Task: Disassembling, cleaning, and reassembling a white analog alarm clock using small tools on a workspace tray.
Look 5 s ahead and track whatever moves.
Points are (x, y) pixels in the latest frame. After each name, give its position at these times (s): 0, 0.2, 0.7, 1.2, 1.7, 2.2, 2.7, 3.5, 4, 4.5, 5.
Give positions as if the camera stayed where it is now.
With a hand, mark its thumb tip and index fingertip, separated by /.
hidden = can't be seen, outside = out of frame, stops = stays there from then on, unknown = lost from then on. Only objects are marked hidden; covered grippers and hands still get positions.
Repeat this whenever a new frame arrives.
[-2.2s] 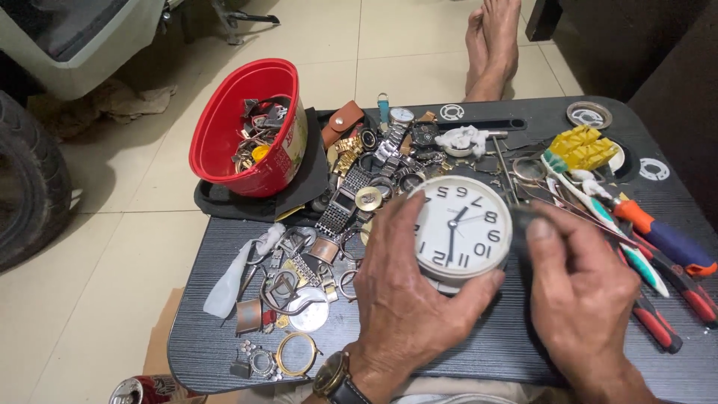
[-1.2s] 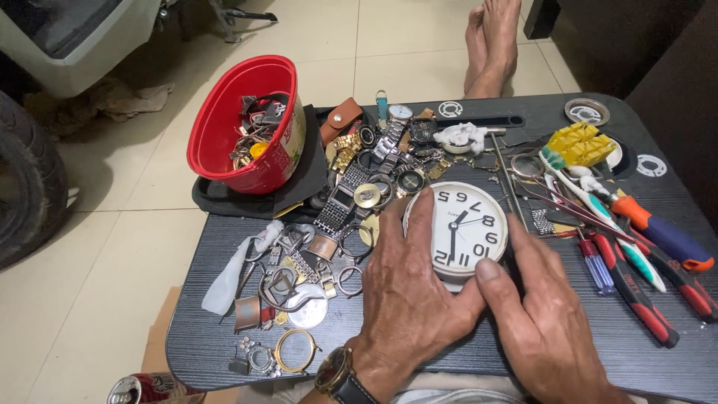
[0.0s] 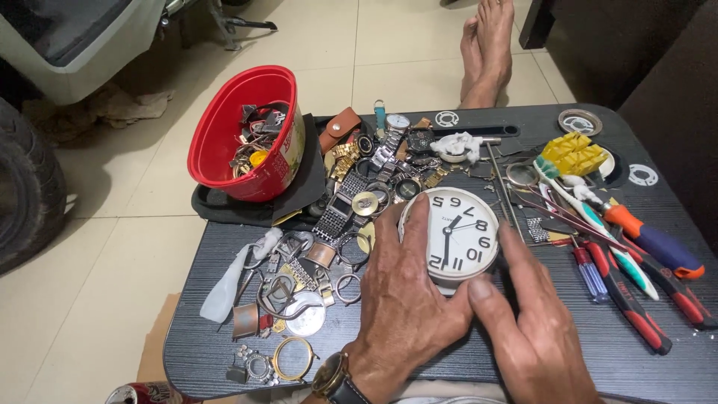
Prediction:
white analog alarm clock: (451, 235) (451, 236) (449, 235) (448, 231) (451, 230) (451, 229) (452, 229) (446, 225) (438, 222) (459, 226) (469, 225)
left hand: (474, 278)/(425, 195) (477, 269)/(423, 196) (480, 268)/(420, 195) (476, 267)/(416, 192) (481, 262)/(409, 192) (482, 261)/(409, 194) (484, 259)/(410, 192) (477, 255)/(406, 192) (460, 246)/(389, 195) (496, 275)/(407, 183) (468, 250)/(396, 182)
right hand: (482, 289)/(502, 233) (480, 267)/(496, 219) (481, 262)/(500, 217) (480, 261)/(498, 215) (489, 257)/(501, 216) (489, 250)/(499, 212) (490, 249)/(500, 214) (487, 295)/(496, 231) (496, 304)/(483, 236) (480, 234)/(494, 182) (508, 238)/(506, 200)

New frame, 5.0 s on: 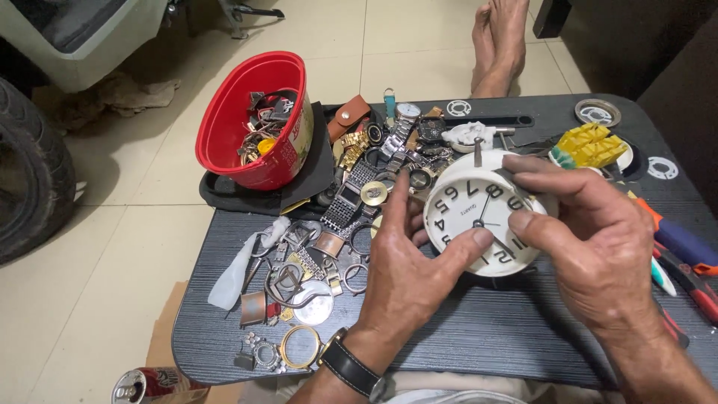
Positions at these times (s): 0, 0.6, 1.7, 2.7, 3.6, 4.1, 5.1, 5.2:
left hand: (481, 241)/(406, 170) (493, 251)/(420, 172) (502, 257)/(439, 170) (500, 260)/(448, 171) (496, 261)/(442, 169) (497, 265)/(450, 173) (501, 261)/(443, 170) (496, 258)/(443, 175)
right hand: (523, 229)/(522, 190) (536, 205)/(539, 178) (518, 233)/(541, 184) (514, 214)/(529, 175) (492, 207)/(503, 167) (500, 199)/(504, 170) (507, 230)/(526, 175) (523, 246)/(544, 196)

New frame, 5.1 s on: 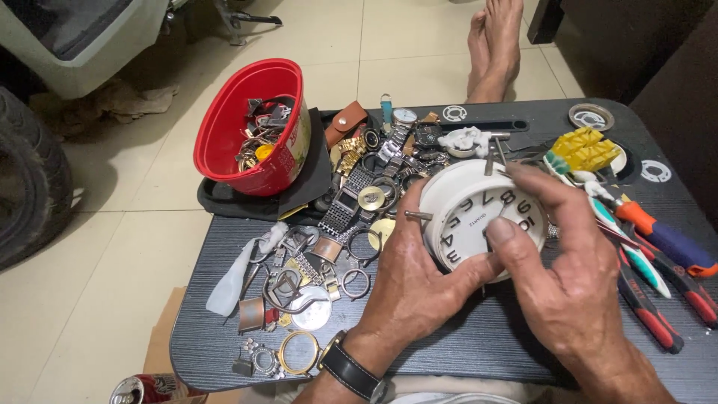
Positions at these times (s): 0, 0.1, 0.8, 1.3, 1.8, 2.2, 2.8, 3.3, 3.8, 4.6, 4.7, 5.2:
left hand: (496, 262)/(438, 173) (491, 259)/(438, 178) (494, 259)/(438, 172) (492, 262)/(435, 172) (492, 264)/(444, 175) (493, 263)/(443, 174) (491, 262)/(440, 179) (492, 263)/(442, 183) (490, 260)/(440, 182) (487, 253)/(430, 196) (490, 245)/(430, 193) (469, 237)/(432, 195)
right hand: (502, 232)/(520, 177) (518, 248)/(538, 197) (491, 234)/(511, 189) (516, 223)/(529, 181) (502, 207)/(521, 147) (497, 176)/(499, 124) (536, 264)/(558, 197) (541, 261)/(555, 207) (540, 255)/(552, 195) (535, 256)/(558, 207) (519, 246)/(552, 190) (531, 223)/(550, 192)

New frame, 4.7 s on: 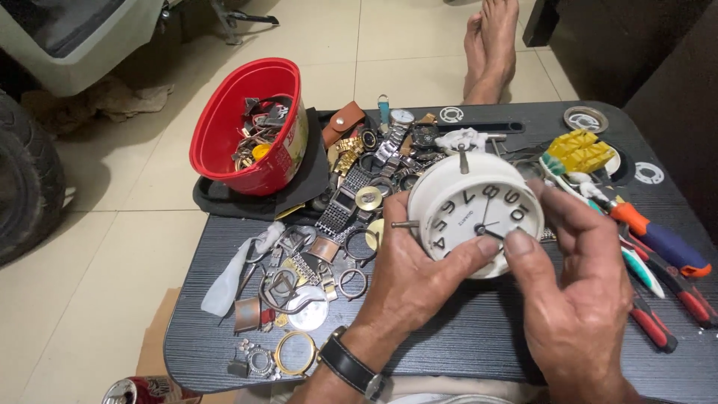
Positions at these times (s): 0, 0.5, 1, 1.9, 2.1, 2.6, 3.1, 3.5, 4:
left hand: (487, 248)/(428, 195) (466, 239)/(430, 197) (497, 260)/(459, 203) (487, 261)/(443, 222) (476, 256)/(439, 204) (492, 254)/(441, 214) (487, 261)/(444, 213) stops
right hand: (516, 249)/(549, 194) (528, 227)/(547, 196) (548, 208)/(556, 185) (511, 223)/(524, 193) (466, 251)/(480, 205) (512, 264)/(547, 215) (554, 237)/(594, 201) (555, 252)/(628, 205) (531, 266)/(581, 221)

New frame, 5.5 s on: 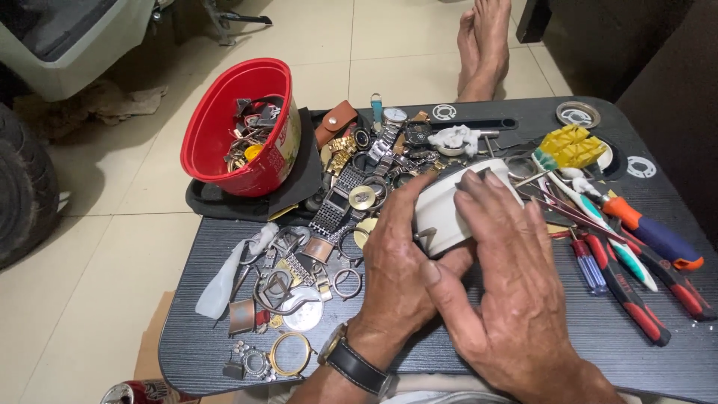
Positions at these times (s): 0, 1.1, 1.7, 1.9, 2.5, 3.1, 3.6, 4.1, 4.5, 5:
white analog alarm clock: (466, 208) (477, 204) (478, 203) (478, 204) (477, 202) (484, 204) (477, 202) (479, 204) (473, 205) (472, 201)
small dark piece of sandpaper: (482, 175) hidden (522, 170) (529, 174) (521, 175) (517, 186) hidden hidden hidden hidden
left hand: (472, 249)/(434, 176) (481, 238)/(437, 174) (483, 239)/(440, 175) (488, 241)/(442, 176) (477, 238)/(443, 177) (490, 245)/(449, 176) (472, 241)/(443, 175) (482, 239)/(441, 176) (474, 236)/(438, 175) (468, 228)/(434, 181)
right hand: (431, 276)/(457, 200) (515, 239)/(578, 183) (488, 207)/(533, 162) (503, 201)/(546, 167) (479, 217)/(528, 177) (500, 227)/(524, 198) (480, 226)/(503, 183) (497, 223)/(535, 173) (520, 217)/(544, 179) (539, 214)/(545, 199)

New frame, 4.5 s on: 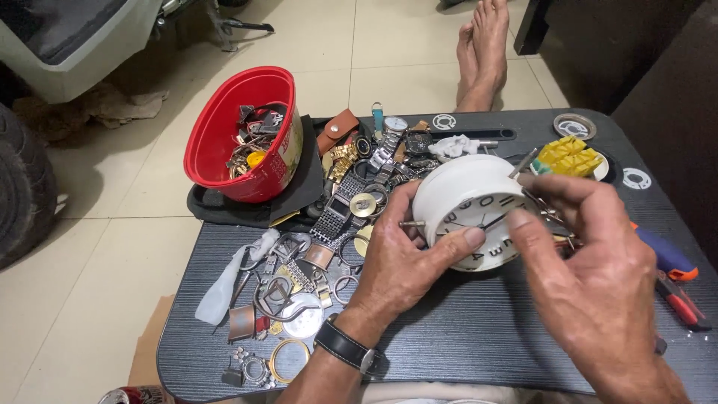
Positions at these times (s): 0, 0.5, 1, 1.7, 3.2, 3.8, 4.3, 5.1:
left hand: (475, 242)/(438, 182) (469, 235)/(435, 188) (472, 246)/(440, 202) (471, 246)/(438, 199) (473, 261)/(437, 191) (474, 261)/(442, 196) stops
right hand: (519, 224)/(543, 187) (538, 221)/(544, 207) (511, 201)/(531, 183) (513, 205)/(519, 180) (528, 211)/(520, 186) (530, 195)/(517, 183) (530, 193)/(514, 184) (506, 189)/(491, 186)

